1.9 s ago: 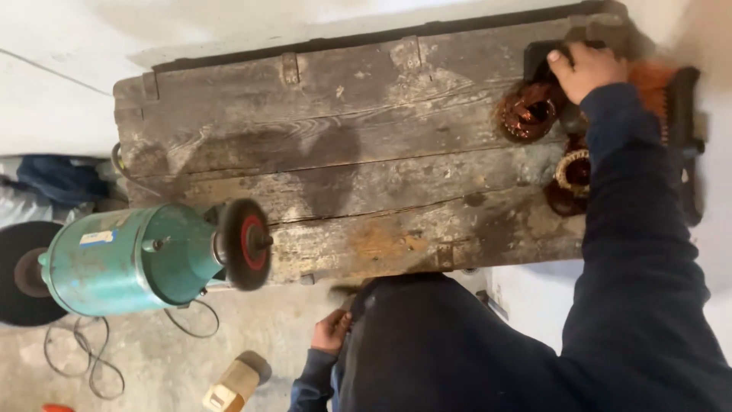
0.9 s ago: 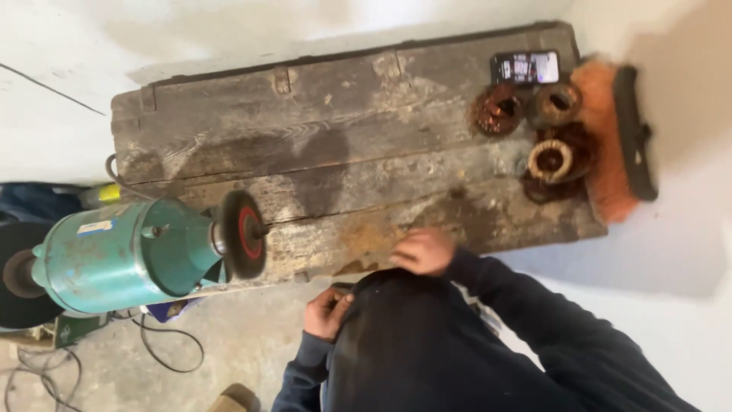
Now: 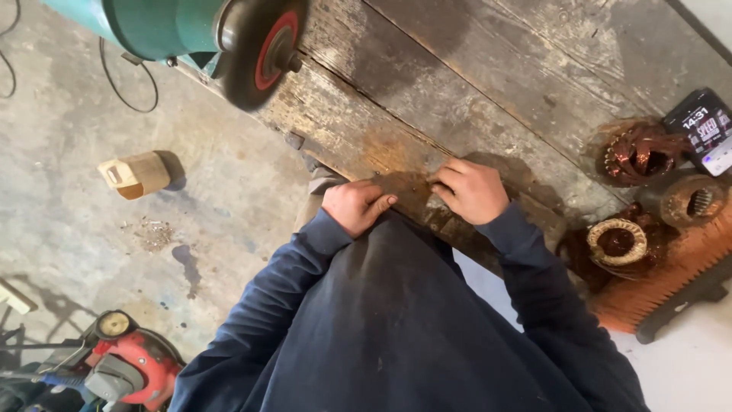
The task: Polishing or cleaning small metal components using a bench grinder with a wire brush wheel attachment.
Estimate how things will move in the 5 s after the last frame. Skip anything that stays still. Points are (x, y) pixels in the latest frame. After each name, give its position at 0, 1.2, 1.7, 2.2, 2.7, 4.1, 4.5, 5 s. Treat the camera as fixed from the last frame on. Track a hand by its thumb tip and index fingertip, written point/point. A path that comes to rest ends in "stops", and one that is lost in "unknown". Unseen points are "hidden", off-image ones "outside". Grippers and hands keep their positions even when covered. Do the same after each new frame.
small metal screw: hidden (361, 185) (318, 171) (317, 165) (314, 163) (314, 151) (316, 149) (307, 150)
left hand: (395, 202)/(377, 204) (355, 195)/(354, 188) (316, 184)/(311, 166) (316, 185)/(306, 163) (313, 180)/(304, 161) (310, 195)/(307, 158) (311, 191)/(301, 159) (304, 193)/(298, 160)
right hand: (434, 189)/(439, 181) (372, 184)/(371, 175) (329, 155)/(328, 154) (326, 155)/(327, 154) (324, 159)/(328, 158) (325, 149)/(322, 160) (332, 141)/(315, 154) (317, 151)/(310, 156)

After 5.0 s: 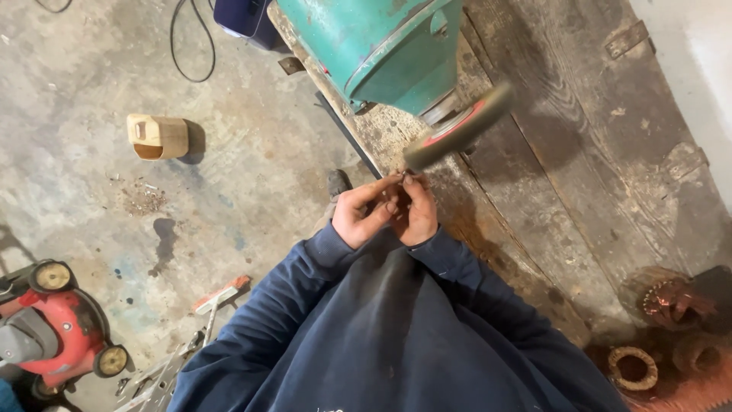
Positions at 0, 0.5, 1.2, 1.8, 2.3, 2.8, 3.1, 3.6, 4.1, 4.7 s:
left hand: (389, 206)/(398, 178) (391, 209)/(396, 174) (390, 206)/(397, 173) (393, 205)/(401, 168) (389, 211)/(397, 176) (396, 212)/(402, 176) (394, 211)/(403, 175) (391, 213)/(401, 179) (395, 211)/(406, 172) (392, 187)/(397, 176)

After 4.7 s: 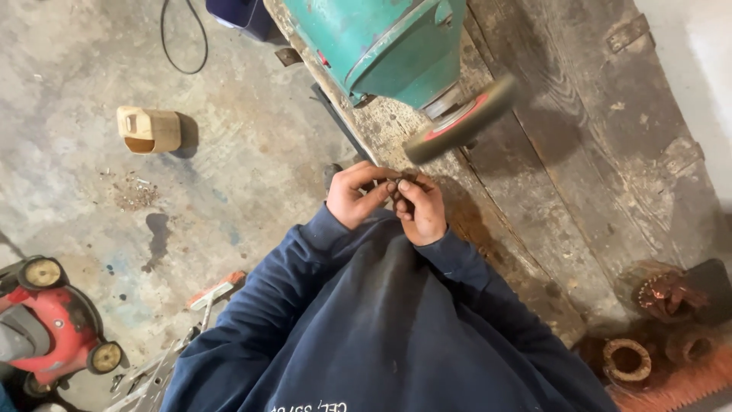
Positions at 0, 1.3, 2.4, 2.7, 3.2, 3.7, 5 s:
small metal screw: (397, 181) (410, 181) (398, 191) (399, 190) (407, 176) (399, 177) (419, 231)
left hand: (389, 186)/(394, 175) (401, 180)/(404, 184) (391, 194)/(393, 181) (390, 196)/(394, 185) (392, 186)/(392, 174) (390, 183)/(393, 172) (401, 241)/(408, 217)
right hand: (404, 182)/(400, 182) (419, 178)/(403, 186) (405, 193)/(401, 190) (405, 193)/(402, 193) (416, 177)/(403, 185) (412, 174)/(394, 182) (427, 232)/(417, 221)

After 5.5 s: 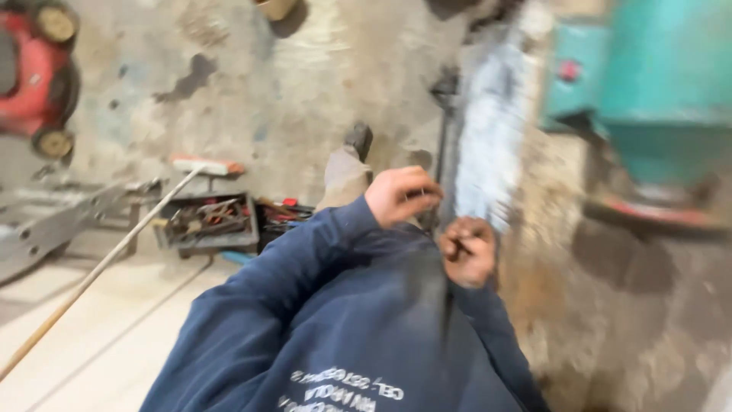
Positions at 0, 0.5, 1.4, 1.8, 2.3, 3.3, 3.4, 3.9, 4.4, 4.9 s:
small metal screw: hidden hidden hidden hidden hidden (488, 253) (495, 253) (508, 244) (519, 237) (523, 234)
left hand: (434, 207)/(439, 198) (283, 95)/(288, 101) (308, 148)/(315, 148) (356, 125)/(353, 128) (386, 207)/(376, 202) (486, 250)/(493, 248) (495, 250)/(506, 251) (506, 247)/(511, 240) (510, 248)/(521, 233) (518, 241)/(530, 230)
right hand: (468, 238)/(467, 235) (408, 175)/(403, 190) (374, 257)/(378, 254) (417, 251)/(424, 249) (493, 296)/(499, 293) (485, 260)/(490, 257) (488, 257)/(490, 255) (506, 246)/(499, 242) (520, 241)/(511, 241) (525, 239)/(516, 238)

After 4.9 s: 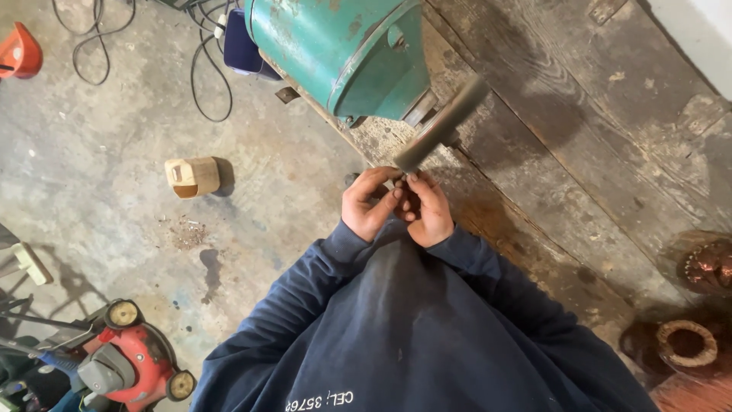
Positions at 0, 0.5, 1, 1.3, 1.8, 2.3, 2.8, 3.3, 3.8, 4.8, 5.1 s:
left hand: (396, 191)/(397, 172) (396, 188)/(395, 167) (390, 182)/(389, 174) (394, 185)/(394, 179) (395, 185)/(397, 164) (390, 182)/(392, 164) (392, 185)/(395, 163) (390, 180)/(392, 161) stops
right hand: (414, 175)/(408, 181) (413, 171)/(406, 179) (405, 179)/(398, 179) (406, 185)/(404, 180) (416, 169)/(410, 177) (413, 168)/(408, 174) (416, 165)/(409, 174) (413, 163)/(407, 168) (414, 161)/(407, 166) (411, 171)/(406, 173) (412, 174)/(409, 174)

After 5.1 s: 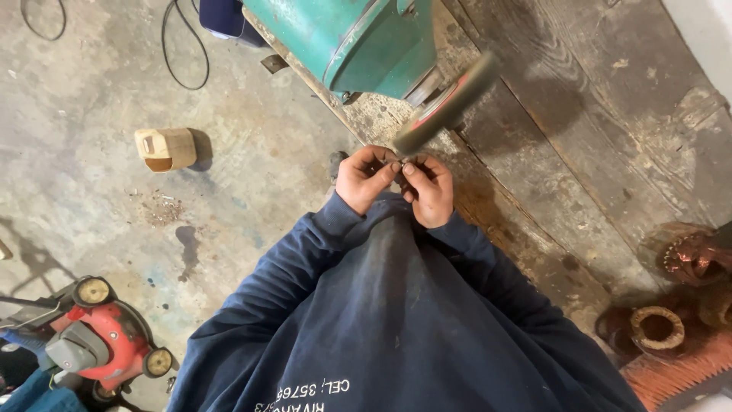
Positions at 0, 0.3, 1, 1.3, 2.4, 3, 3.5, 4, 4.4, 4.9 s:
small metal screw: (397, 162) (399, 161) (397, 164) (395, 171) (377, 202) hidden hidden hidden hidden hidden
left hand: (393, 169)/(394, 159) (393, 174)/(394, 157) (385, 173)/(392, 160) (388, 175)/(395, 169) (366, 203)/(373, 201) (228, 234)/(232, 235) unknown
right hand: (410, 166)/(407, 165) (414, 157)/(409, 161) (408, 163)/(401, 163) (400, 172)/(404, 167) (380, 211)/(382, 209) (306, 255)/(311, 250) (402, 291)/(409, 288) (340, 253)/(349, 247) (393, 262)/(400, 258) (443, 236)/(454, 233)

